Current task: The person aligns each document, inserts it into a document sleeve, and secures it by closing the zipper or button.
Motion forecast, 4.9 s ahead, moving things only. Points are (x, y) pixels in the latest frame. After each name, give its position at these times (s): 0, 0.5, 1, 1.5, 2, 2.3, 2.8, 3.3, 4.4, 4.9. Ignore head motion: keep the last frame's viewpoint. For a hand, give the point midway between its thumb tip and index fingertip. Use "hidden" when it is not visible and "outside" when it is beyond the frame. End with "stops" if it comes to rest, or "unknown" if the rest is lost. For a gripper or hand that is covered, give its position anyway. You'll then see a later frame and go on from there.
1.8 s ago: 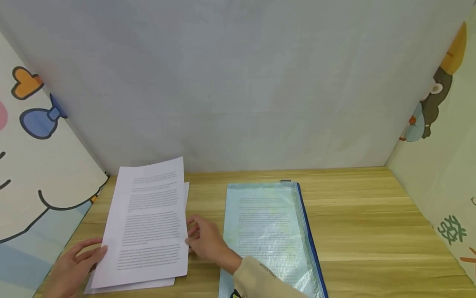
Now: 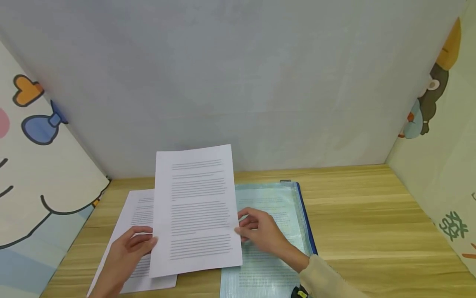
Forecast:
printed white document: (196, 209) (214, 207) (228, 201) (242, 196) (254, 195) (260, 197) (266, 208) (265, 202) (286, 208) (298, 212)
left hand: (159, 228) (177, 224) (192, 222) (206, 221) (215, 222) (220, 224) (223, 224) (222, 223) (242, 219) (253, 219)
right hand: (233, 220) (250, 218) (264, 213) (278, 209) (288, 211) (294, 212) (299, 217) (300, 208) (317, 206) (326, 207)

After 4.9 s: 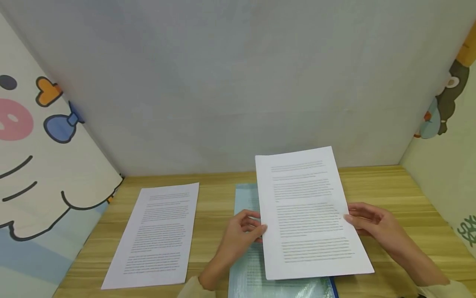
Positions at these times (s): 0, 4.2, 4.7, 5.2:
printed white document: (306, 212) hidden (367, 208) (365, 206)
translucent blue zipper document sleeve: (277, 240) (279, 229) stops
left hand: (260, 217) (302, 217) stops

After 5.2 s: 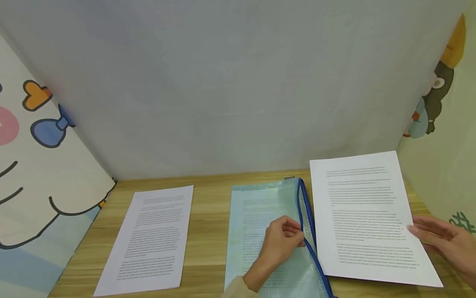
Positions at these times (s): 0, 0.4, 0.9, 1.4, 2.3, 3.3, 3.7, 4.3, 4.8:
printed white document: (364, 217) (362, 222) (362, 226) (360, 225) (354, 225) (352, 223) (352, 223) (352, 220) (345, 221)
right hand: (395, 218) (389, 220) (393, 223) (394, 225) (386, 226) (384, 222) (379, 222) (380, 220) (374, 220)

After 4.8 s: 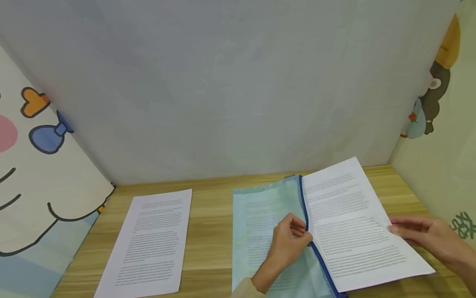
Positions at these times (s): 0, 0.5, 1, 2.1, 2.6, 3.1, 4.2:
printed white document: (345, 223) (332, 226) (322, 228) (298, 233) (289, 235) (281, 236) (275, 238)
right hand: (375, 221) (361, 222) (351, 225) (331, 230) (322, 230) (315, 231) (303, 233)

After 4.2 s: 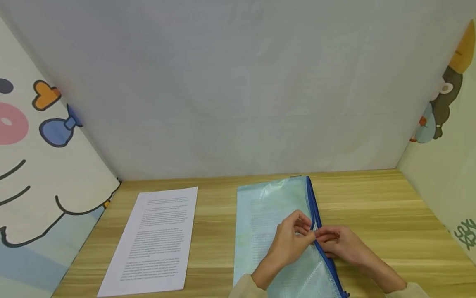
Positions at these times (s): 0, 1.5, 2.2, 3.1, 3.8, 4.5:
left hand: (305, 225) (307, 232) (308, 233) (275, 220) (257, 216) (232, 215)
right hand: (308, 235) (321, 218) (316, 214) (290, 210) (270, 210) (252, 214)

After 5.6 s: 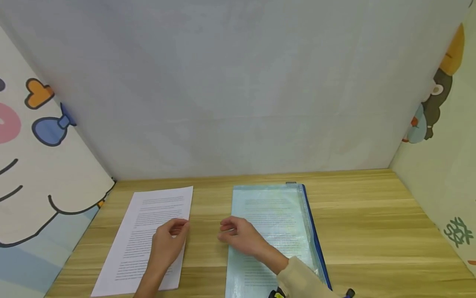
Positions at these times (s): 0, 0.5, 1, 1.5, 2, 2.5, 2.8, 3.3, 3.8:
left hand: (189, 218) (174, 220) (157, 222) (140, 227) (124, 232) (111, 240) (109, 245) (110, 250) (109, 249)
right hand: (217, 225) (205, 228) (196, 230) (187, 235) (179, 235) (173, 238) (171, 236) (171, 236) (175, 235)

